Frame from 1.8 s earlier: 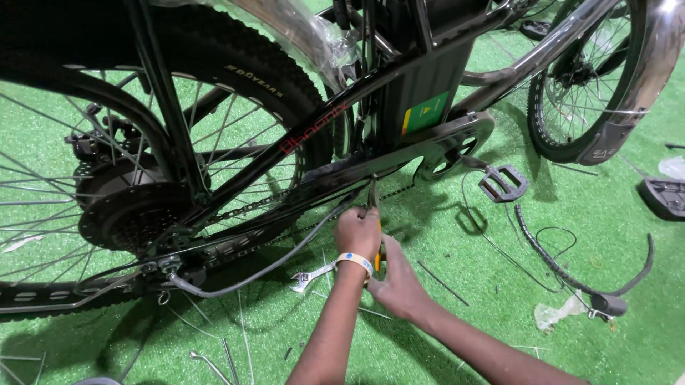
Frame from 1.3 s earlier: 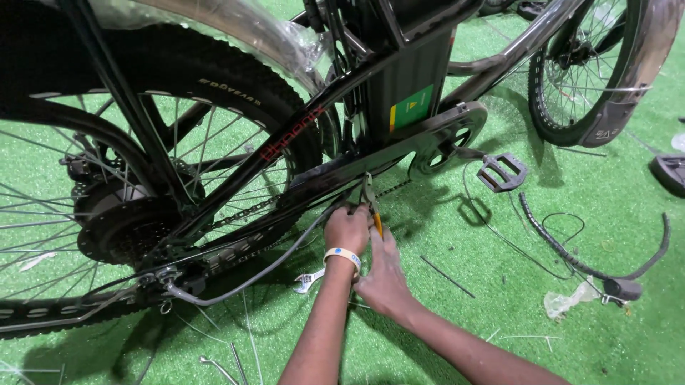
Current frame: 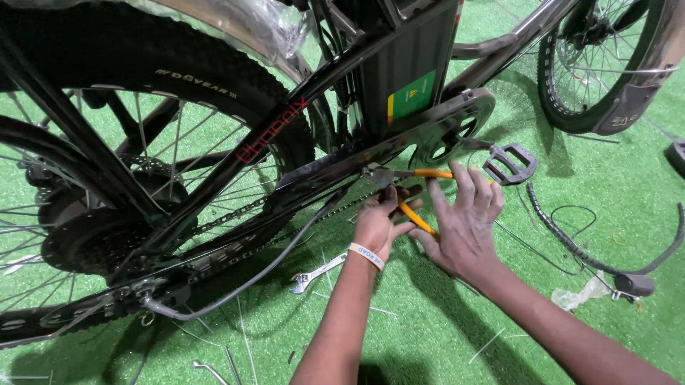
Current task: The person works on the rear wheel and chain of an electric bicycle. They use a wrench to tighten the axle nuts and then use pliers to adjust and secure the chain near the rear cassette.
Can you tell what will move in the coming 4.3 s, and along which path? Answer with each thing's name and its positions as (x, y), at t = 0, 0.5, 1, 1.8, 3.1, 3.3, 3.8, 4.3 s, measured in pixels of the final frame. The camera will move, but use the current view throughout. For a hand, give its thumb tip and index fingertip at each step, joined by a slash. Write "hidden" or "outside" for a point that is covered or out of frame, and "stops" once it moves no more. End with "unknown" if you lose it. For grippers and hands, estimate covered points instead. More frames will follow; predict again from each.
left hand: (393, 187)/(405, 194) (396, 187)/(403, 192) (396, 187)/(405, 193) (396, 196)/(400, 191) (403, 192)/(407, 186) (404, 202)/(412, 203) (399, 195)/(413, 200) (395, 196)/(408, 197)
right hand: (406, 225)/(430, 184) (424, 227)/(432, 181) (418, 226)/(430, 182) (413, 245)/(427, 186) (450, 215)/(449, 191) (451, 209)/(451, 202) (426, 238)/(436, 188) (423, 236)/(431, 183)

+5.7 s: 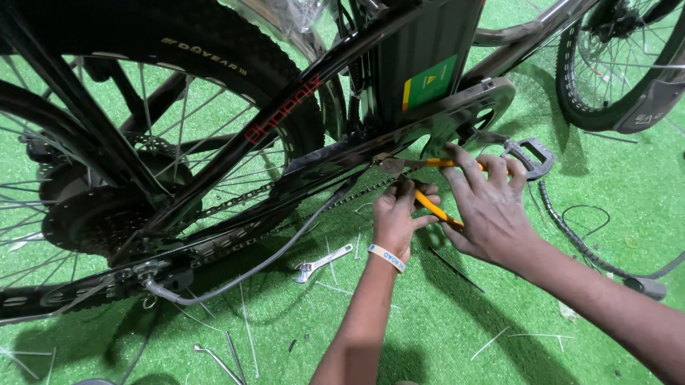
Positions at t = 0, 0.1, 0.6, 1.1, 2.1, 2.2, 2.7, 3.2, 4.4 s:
orange-handled pliers: (425, 181) (423, 179) (424, 179) (436, 209) (384, 308) stops
grey cable: (269, 261) (269, 261) (269, 261) (269, 261) (243, 263) (243, 267) (227, 231) (217, 225) (244, 216)
left hand: (408, 183)/(419, 188) (407, 182)/(418, 187) (409, 183)/(416, 185) (423, 204)/(433, 211) (263, 242)/(266, 233) (260, 250)/(267, 243) (250, 220)/(251, 212) (223, 218)/(235, 213) (249, 352)/(242, 349)
right hand: (448, 224)/(446, 170) (448, 224)/(447, 166) (454, 221)/(447, 171) (464, 252)/(456, 218) (356, 169)/(362, 161) (356, 176)/(360, 162) (372, 155)/(382, 147) (344, 165)/(344, 163) (309, 279)/(309, 280)

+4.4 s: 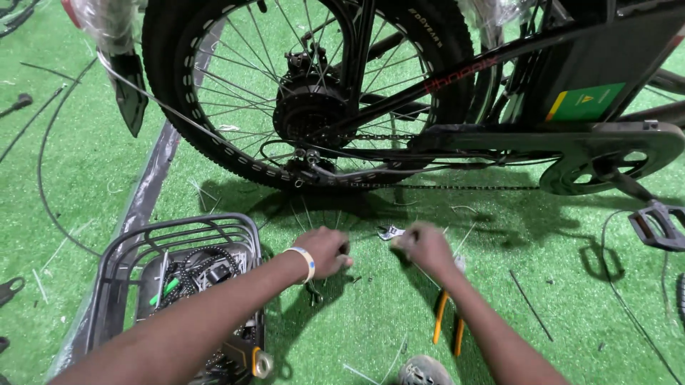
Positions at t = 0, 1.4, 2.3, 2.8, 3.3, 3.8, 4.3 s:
grey cable: (377, 171) (349, 159) (352, 161) (359, 163) (358, 166) stops
white zip tie: hidden hidden (391, 201) (389, 184) (382, 183) (375, 182) (381, 174)
left hand: (346, 262)/(340, 260) (352, 160)/(362, 156) (354, 161)/(363, 150) (360, 167)/(368, 143) (364, 176)/(371, 145) (362, 169)/(380, 148) (359, 168)/(376, 150)
right hand: (403, 241)/(402, 244) (418, 157)/(433, 172) (420, 228)/(414, 219) (388, 202)/(389, 187) (375, 191)/(370, 177) (383, 193)/(383, 187) (393, 167)/(395, 162)

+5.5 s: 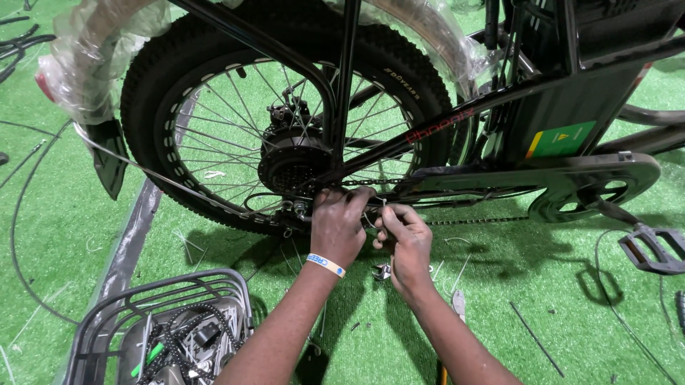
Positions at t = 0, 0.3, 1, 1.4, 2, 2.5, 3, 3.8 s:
white zip tie: (370, 219) (371, 217) (370, 219) (371, 220) (370, 214) (371, 216) (381, 185) (384, 209)
left hand: (360, 208)/(368, 191) (353, 211)/(367, 191) (355, 215)/(367, 190) (355, 215)/(367, 190) (352, 217)/(365, 190) (352, 214)/(366, 190) (352, 217)/(360, 189) (354, 226)/(360, 197)
right hand: (387, 209)/(383, 209) (382, 201)/(380, 205) (379, 204)/(375, 206) (376, 205)/(379, 210) (377, 203)/(375, 195) (384, 223)/(376, 224) (397, 182)/(398, 179) (448, 121)/(449, 122)

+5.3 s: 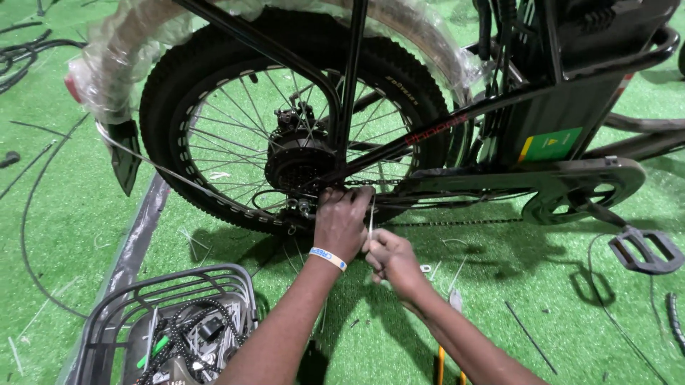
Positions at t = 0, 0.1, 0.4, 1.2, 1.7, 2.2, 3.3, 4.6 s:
grey cable: (351, 204) (350, 206) (352, 205) (354, 209) (367, 212) stops
white zip tie: (371, 217) (379, 221) (382, 235) (379, 221) (378, 236) (390, 229) stops
left hand: (356, 212)/(367, 190) (354, 214)/(365, 192) (356, 220)/(367, 194) (359, 221)/(371, 200) (269, 319)/(295, 282) (227, 339)/(224, 334) (457, 253)/(446, 243) (433, 218)/(427, 213)
right hand: (371, 241)/(364, 245) (385, 240)/(379, 238) (383, 237)/(373, 226) (380, 235)/(390, 240) (370, 285)/(375, 282) (317, 319)/(313, 312) (486, 212)/(483, 213) (500, 190)/(510, 199)

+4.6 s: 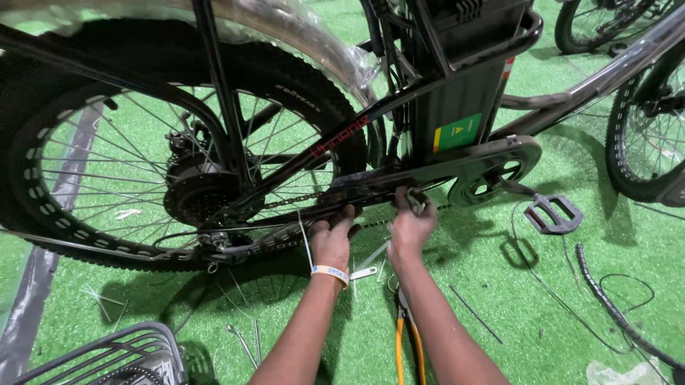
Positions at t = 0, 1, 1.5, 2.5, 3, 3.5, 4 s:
white zip tie: (375, 255) (374, 249) (376, 242) (360, 224) (358, 222) (366, 212) (363, 225)
left hand: (348, 222)/(343, 219) (355, 251)/(363, 272) (348, 224)/(329, 225) (354, 227)/(354, 221) (348, 231)/(358, 221) (357, 219)/(354, 215) (362, 224)/(359, 220)
right hand: (403, 185)/(414, 192) (367, 265)/(363, 255) (384, 255)/(380, 258) (362, 234)/(360, 230) (369, 213)/(366, 214) (370, 215)/(371, 212) (372, 237)/(373, 231)

